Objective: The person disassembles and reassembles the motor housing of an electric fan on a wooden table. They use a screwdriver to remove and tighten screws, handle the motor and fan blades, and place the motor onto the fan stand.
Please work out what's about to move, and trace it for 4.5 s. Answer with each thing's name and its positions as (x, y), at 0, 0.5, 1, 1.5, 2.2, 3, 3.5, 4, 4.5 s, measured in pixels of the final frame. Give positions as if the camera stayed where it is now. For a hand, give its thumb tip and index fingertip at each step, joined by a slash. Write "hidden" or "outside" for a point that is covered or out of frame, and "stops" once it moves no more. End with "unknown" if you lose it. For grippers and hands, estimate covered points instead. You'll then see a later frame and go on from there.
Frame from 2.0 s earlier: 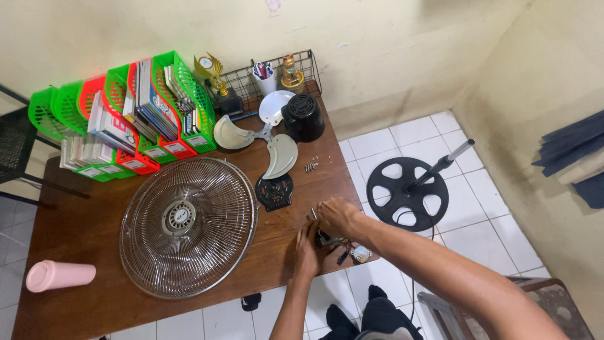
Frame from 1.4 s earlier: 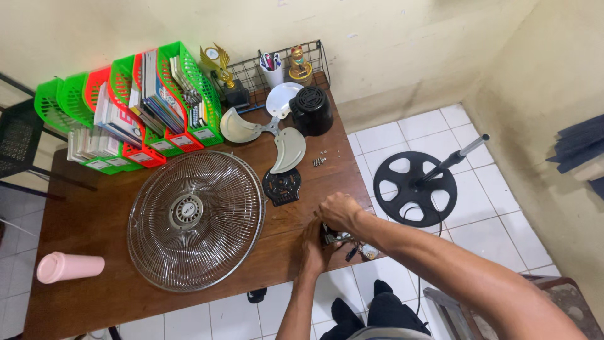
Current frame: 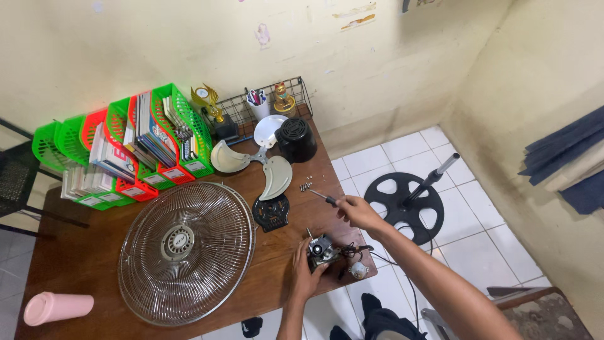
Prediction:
metal fan motor: (321, 250) (323, 252) (324, 254) (324, 253) (324, 256) (330, 271) (323, 260) (327, 255) (329, 261)
left hand: (325, 267)/(310, 238) (325, 268)/(308, 240) (327, 268)/(308, 242) (328, 267)/(309, 240) (325, 274)/(307, 243) (312, 259)/(325, 262) (317, 263)/(307, 257) (329, 270)/(303, 237) (304, 254)/(310, 244)
right hand: (338, 202)/(337, 210) (333, 219)/(336, 218) (326, 207)/(330, 203) (323, 210)/(331, 206) (340, 248)/(326, 233) (332, 294)/(329, 271) (347, 294)/(343, 270) (338, 224)/(338, 232) (342, 236)/(339, 239)

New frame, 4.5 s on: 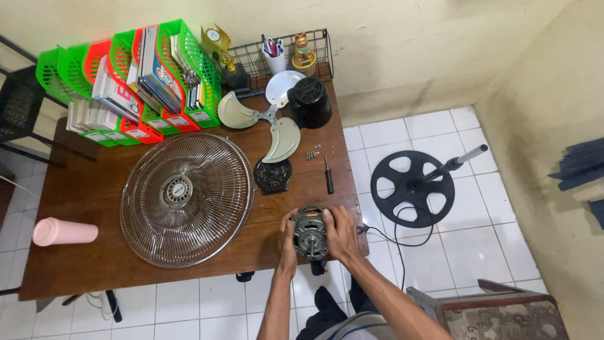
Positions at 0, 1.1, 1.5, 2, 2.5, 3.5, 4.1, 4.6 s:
metal fan motor: (311, 233) (302, 233) (305, 233) (319, 234) (312, 231) (362, 191) (425, 167) (449, 147)
left hand: (287, 222)/(297, 212) (268, 227)/(288, 220) (270, 221)/(292, 218) (317, 208)/(308, 208) (303, 237)/(297, 214) (340, 186)/(347, 171) (411, 165)/(404, 152) (445, 151)/(430, 138)
right hand: (327, 212)/(326, 214) (312, 206)/(310, 206) (312, 211)/(314, 208) (328, 203)/(328, 209) (328, 192)/(326, 207) (394, 205)/(394, 178) (462, 167)/(449, 154) (485, 146)/(469, 134)

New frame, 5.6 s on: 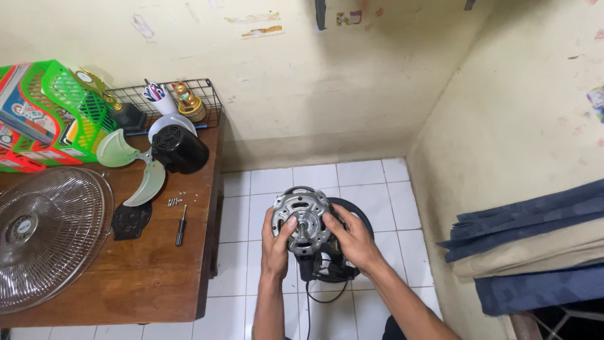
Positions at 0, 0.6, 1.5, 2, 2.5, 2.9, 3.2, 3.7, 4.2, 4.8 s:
metal fan motor: (303, 220) (313, 234) (356, 258) (364, 236) (342, 174) (327, 165) (326, 165) (328, 165) (326, 181) (335, 187)
left hand: (293, 220)/(291, 204) (290, 229)/(306, 219) (308, 282)/(323, 267) (334, 277)/(347, 279) (336, 221)/(333, 214) (327, 202)/(327, 198) (325, 197)/(325, 192) (327, 197)/(326, 191) (326, 204)/(325, 201) (333, 211)/(332, 200)
right hand: (325, 215)/(320, 206) (333, 231)/(328, 220) (372, 264)/(358, 263) (379, 238)/(358, 239) (352, 183)/(361, 178) (334, 180)/(352, 164) (334, 181)/(350, 161) (334, 181)/(351, 163) (334, 205)/(351, 176) (339, 213)/(360, 188)

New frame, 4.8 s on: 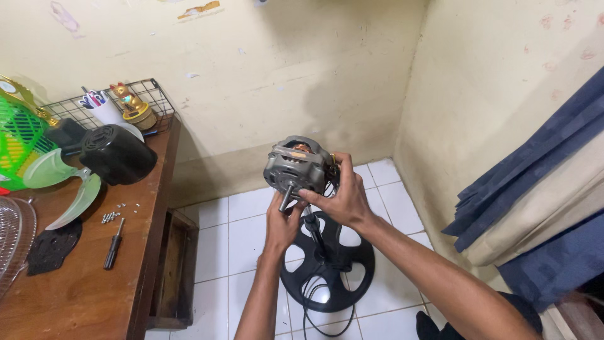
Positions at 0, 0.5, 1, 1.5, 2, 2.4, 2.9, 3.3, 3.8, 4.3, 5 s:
metal fan motor: (298, 166) (288, 171) (289, 177) (293, 177) (303, 175) (301, 172) (301, 177) (301, 176) (303, 171) (298, 189) (298, 189)
left hand: (302, 203)/(300, 190) (299, 202)/(295, 190) (297, 207)/(285, 189) (280, 171)/(268, 145) (315, 164)/(283, 150) (311, 163)/(280, 153) (305, 172)/(293, 149) (306, 173)/(293, 149) (309, 176)/(284, 144) (226, 269)/(203, 223) (114, 288)/(91, 278)
right hand: (302, 193)/(326, 158) (296, 197)/(317, 157) (298, 204)/(313, 162) (307, 202)/(312, 157) (300, 223)/(329, 200) (289, 192)/(310, 178) (297, 210)/(294, 195) (293, 205)/(295, 195) (297, 209)/(303, 190) (312, 277)/(317, 238) (149, 295)/(153, 266)

